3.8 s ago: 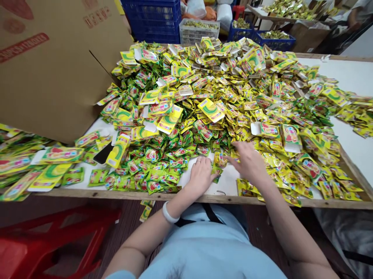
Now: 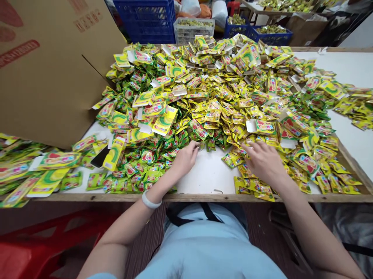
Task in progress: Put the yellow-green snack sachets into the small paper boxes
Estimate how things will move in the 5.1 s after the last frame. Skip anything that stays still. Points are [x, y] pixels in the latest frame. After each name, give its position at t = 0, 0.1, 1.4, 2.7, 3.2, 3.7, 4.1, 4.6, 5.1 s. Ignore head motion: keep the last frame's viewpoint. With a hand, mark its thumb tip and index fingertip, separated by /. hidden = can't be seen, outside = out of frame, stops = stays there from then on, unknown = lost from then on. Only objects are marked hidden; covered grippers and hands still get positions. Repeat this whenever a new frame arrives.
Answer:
stack of yellow-green sachets: hidden hidden [223, 172] [212, 175] hidden hidden hidden hidden hidden
small yellow paper box: [155, 109] [155, 109] [150, 105] [207, 182] [218, 187] [312, 125] [312, 125] hidden hidden
green snack sachet: hidden hidden hidden hidden hidden hidden [196, 159] [209, 174] hidden
yellow snack sachet: hidden hidden hidden hidden [230, 160] [234, 159] [230, 155] [206, 166] [227, 166]
left hand: [198, 150]/[201, 148] [197, 150]/[200, 148] [162, 114]/[164, 96] [223, 195]/[220, 184] [231, 208]/[230, 178] [175, 153]/[179, 152] [195, 154]/[199, 153] [210, 173]/[210, 165] [158, 121]/[179, 114]

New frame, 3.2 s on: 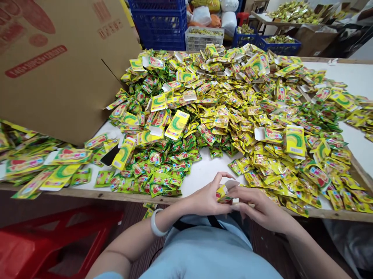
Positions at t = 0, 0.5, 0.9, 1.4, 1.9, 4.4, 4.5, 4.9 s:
small yellow paper box: [225, 192] [327, 135] [327, 135] hidden hidden hidden hidden hidden
green snack sachet: hidden hidden [204, 162] [216, 178] hidden hidden hidden hidden
yellow snack sachet: [238, 166] [240, 165] [237, 161] [212, 171] [234, 172] hidden hidden hidden
small yellow paper box: [177, 124] [177, 124] [177, 124] [177, 124] [177, 124] hidden [318, 120] [334, 142]
green snack sachet: hidden hidden hidden hidden hidden [236, 163] [236, 163] [247, 158]
left hand: [238, 216]/[237, 184] [182, 155]/[185, 154] [204, 157]/[206, 157] [217, 178]/[218, 169] [168, 122]/[189, 117] [219, 159]/[223, 141] [212, 154]/[219, 148] [230, 168]/[236, 152]
right hand: [230, 204]/[221, 210] [257, 166]/[255, 155] [248, 164]/[241, 164] [219, 177]/[219, 155] [233, 176]/[231, 176] unknown

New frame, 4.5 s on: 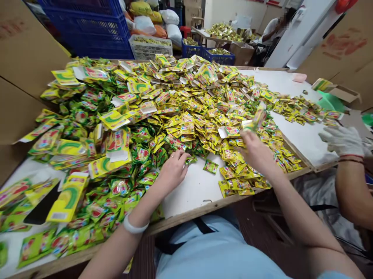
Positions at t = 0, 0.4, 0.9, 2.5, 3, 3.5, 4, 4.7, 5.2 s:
small yellow paper box: [257, 119] [270, 132] [270, 132] hidden hidden hidden hidden hidden hidden
green snack sachet: [211, 167] [219, 159] [205, 163] hidden hidden hidden hidden hidden hidden
stack of yellow-green sachets: hidden hidden hidden [196, 178] [201, 179] [190, 189] [193, 178] [201, 196] hidden
small yellow paper box: hidden hidden hidden hidden [121, 159] [170, 184] [183, 199] [194, 214] [202, 221]
left hand: [187, 165]/[192, 156] [207, 173]/[208, 156] [205, 169]/[205, 162] unknown
right hand: [234, 148]/[233, 137] [220, 166]/[215, 163] [231, 184]/[240, 161] [195, 189]/[192, 185] [201, 187]/[195, 183] [189, 195]/[183, 187] [197, 185]/[193, 184] [211, 201]/[214, 212] [209, 216]/[213, 225]

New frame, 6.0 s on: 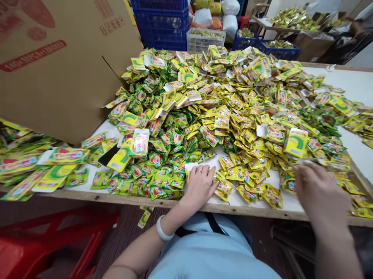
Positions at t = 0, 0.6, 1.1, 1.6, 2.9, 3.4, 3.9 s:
small yellow paper box: [271, 188] [363, 169] [363, 169] [363, 169] hidden hidden hidden
small watermelon-print paper box: [191, 174] [191, 174] [191, 174] [191, 174] [211, 191] [227, 211] [338, 150]
green snack sachet: hidden [224, 165] [211, 168] [226, 164] [223, 184] hidden hidden
left hand: [218, 183]/[217, 169] [203, 163]/[206, 153] [211, 162]/[210, 153] [189, 164]/[184, 161] [223, 204]/[218, 171] [238, 234]/[234, 185] [197, 160]/[196, 151]

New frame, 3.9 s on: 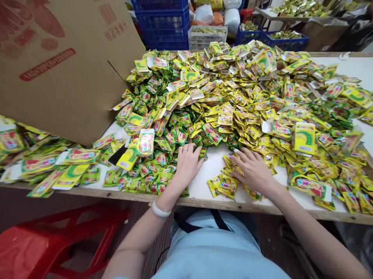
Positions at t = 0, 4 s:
small glossy paper box: [146, 142] [209, 167]
left hand: [201, 157]/[200, 149] [226, 174]/[218, 170]
right hand: [239, 169]/[235, 158] [225, 155]/[223, 154]

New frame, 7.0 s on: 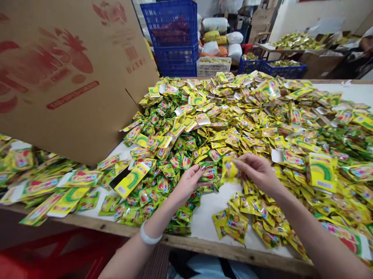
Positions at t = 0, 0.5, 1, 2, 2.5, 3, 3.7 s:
small yellow paper box: [132, 179] [132, 179] [140, 176] [212, 206] [226, 236] [340, 197] [340, 197]
green snack sachet: [207, 170] [217, 195] hidden hidden hidden hidden hidden
yellow snack sachet: [230, 170] [217, 186] [229, 182] [221, 192] hidden hidden hidden
left hand: [208, 170]/[207, 174] [218, 189]/[224, 184] [147, 181]/[138, 172] [237, 227]/[224, 215] [247, 273]/[243, 229] [232, 233]/[226, 211] [226, 181]/[222, 174]
right hand: [237, 161]/[235, 165] [221, 187]/[214, 167] [234, 192]/[233, 197] [228, 198]/[228, 210] [241, 245]/[231, 255] unknown

